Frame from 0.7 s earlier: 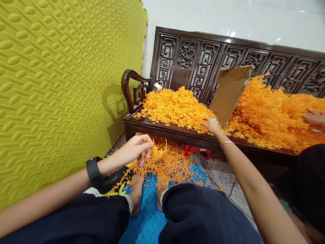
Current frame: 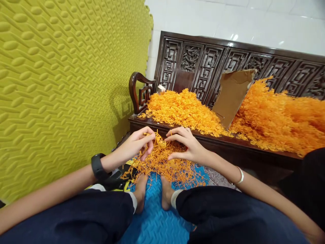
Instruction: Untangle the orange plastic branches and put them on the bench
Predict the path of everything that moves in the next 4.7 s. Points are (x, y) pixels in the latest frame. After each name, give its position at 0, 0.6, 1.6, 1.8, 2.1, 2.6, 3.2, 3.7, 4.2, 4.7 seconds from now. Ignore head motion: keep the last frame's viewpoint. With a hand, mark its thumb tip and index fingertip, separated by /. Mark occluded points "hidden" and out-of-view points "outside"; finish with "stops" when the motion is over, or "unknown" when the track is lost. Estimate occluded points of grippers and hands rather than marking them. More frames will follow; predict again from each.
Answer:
orange plastic branch: (159, 141) (165, 139) (140, 140) (141, 141) (139, 143) (143, 147) (151, 156) (157, 172) (152, 176) (142, 170)
left hand: (158, 135)/(155, 140) (153, 135)/(140, 143) (142, 136)/(129, 144) (143, 139)/(132, 147) (142, 141)/(130, 148) (147, 146)/(134, 151) (154, 149)/(140, 153) (156, 148)/(139, 160) (156, 156)/(139, 171) (138, 145)/(124, 159)
right hand: (167, 162)/(164, 143) (190, 128)/(191, 130) (226, 128)/(234, 131) (220, 126)/(226, 130) (214, 126)/(218, 130) (212, 116)/(212, 116) (157, 161)/(154, 159) (181, 148)/(181, 150) (187, 155)/(185, 158) (191, 130)/(190, 129)

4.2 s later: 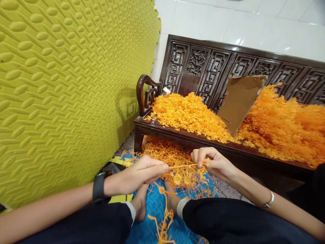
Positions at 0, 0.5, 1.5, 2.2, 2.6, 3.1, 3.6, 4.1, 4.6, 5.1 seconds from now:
orange plastic branch: (167, 186) (155, 178) (165, 181) (168, 184) (164, 183) (168, 183) (164, 181) (161, 183) (159, 182) (162, 179)
left hand: (170, 165)/(152, 180) (150, 151)/(135, 166) (164, 157)/(149, 171) (169, 166)/(153, 174) (168, 166)/(151, 176) (170, 162)/(155, 173) (165, 160)/(148, 170) (164, 165)/(148, 173) (161, 164)/(145, 172) (162, 162)/(146, 171)
right hand: (203, 165)/(200, 167) (201, 136)/(200, 134) (169, 147)/(157, 152) (181, 168)/(177, 166) (178, 158)/(178, 160) (184, 150)/(182, 151) (197, 141)/(191, 139) (180, 122)/(180, 121) (175, 126)/(171, 125) (175, 161)/(172, 162)

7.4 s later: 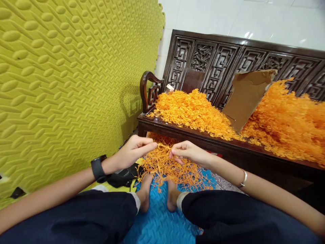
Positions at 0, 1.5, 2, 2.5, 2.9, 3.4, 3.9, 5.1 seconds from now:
orange plastic branch: (161, 155) (162, 194) (160, 191) (150, 172) (160, 178) (161, 163) (160, 162) (173, 158)
left hand: (158, 145)/(143, 156) (171, 183)/(156, 185) (171, 183)/(156, 186) (154, 157)/(139, 164) (164, 158)/(149, 164) (163, 153)/(150, 160) (163, 151)/(150, 158) (174, 152)/(174, 136)
right hand: (170, 151)/(170, 158) (204, 186)/(209, 194) (202, 183)/(207, 191) (206, 168)/(203, 173) (191, 139)/(192, 139) (180, 115)/(181, 118) (182, 117)/(182, 118) (192, 148)/(195, 155)

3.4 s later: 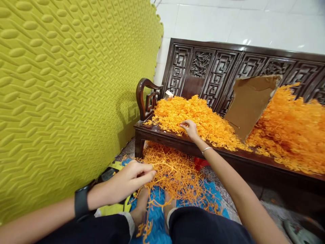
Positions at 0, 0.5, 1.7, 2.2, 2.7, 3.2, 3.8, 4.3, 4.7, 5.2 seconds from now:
orange plastic branch: (154, 186) (153, 185) (167, 182) (177, 157) (173, 157) (171, 153) (167, 147) (158, 150) (134, 168) (139, 185)
left hand: (157, 173)/(141, 182) (157, 170)/(140, 180) (169, 174)/(169, 153) (163, 160)/(161, 164) (170, 160)/(169, 167) (160, 140)/(163, 143) (150, 133)/(154, 134) (146, 132)/(151, 126) (170, 161)/(165, 167) (176, 172)/(166, 190)
right hand: (179, 123)/(180, 126) (181, 125)/(181, 126) (190, 169)/(195, 177) (207, 143)/(207, 151) (185, 161)/(183, 144) (179, 156)/(183, 165) (187, 154)/(181, 156) (179, 160)/(170, 168) (194, 146)/(189, 141) (179, 163)/(177, 145)

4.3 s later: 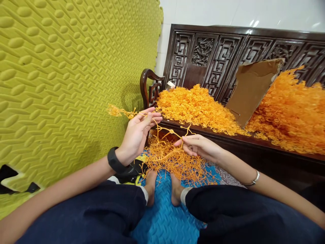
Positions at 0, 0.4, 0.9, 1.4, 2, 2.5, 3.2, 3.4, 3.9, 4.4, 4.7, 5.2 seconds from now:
orange plastic branch: (164, 130) (145, 144) (150, 156) (148, 158) (146, 166) (147, 166) (143, 164) (143, 162) (140, 162) (134, 165) (134, 167) (142, 163)
left hand: (153, 114)/(157, 110) (174, 138)/(170, 144) (180, 145)/(172, 161) (174, 141)/(166, 156) (172, 151)/(161, 164) (173, 150)/(163, 163) (171, 148)/(160, 161) (171, 146)/(161, 160) (167, 146)/(160, 160) (161, 145)/(153, 158) (163, 149)/(153, 161) (171, 144)/(162, 157)
right hand: (181, 138)/(174, 145) (195, 126)/(190, 124) (182, 138)/(180, 125) (191, 129)/(187, 126) (194, 133)/(187, 135) (184, 141)/(184, 146) (194, 129)/(195, 132) (181, 115)/(184, 122) (160, 110)/(159, 112) (158, 109)/(157, 111) (159, 139)/(154, 145) (179, 131)/(177, 135)

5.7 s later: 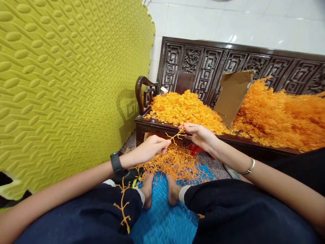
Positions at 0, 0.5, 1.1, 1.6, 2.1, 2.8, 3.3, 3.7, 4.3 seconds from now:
orange plastic branch: (142, 159) (141, 158) (138, 165) (145, 143) (146, 154) (170, 187) (180, 193) (184, 180) (187, 164)
left hand: (171, 141)/(163, 155) (174, 138)/(165, 153) (166, 148)/(163, 159) (157, 131)/(161, 132) (150, 137)/(152, 138) (168, 179)/(170, 171) (162, 193)/(158, 187) (161, 199)/(155, 194) outside/(152, 227)
right hand: (182, 127)/(179, 129) (191, 111)/(189, 112) (178, 112)/(177, 113) (156, 116)/(154, 114) (154, 129)/(152, 129) (167, 169)/(171, 180) (172, 162)/(171, 174) (180, 151)/(179, 158) (187, 145)/(181, 148)

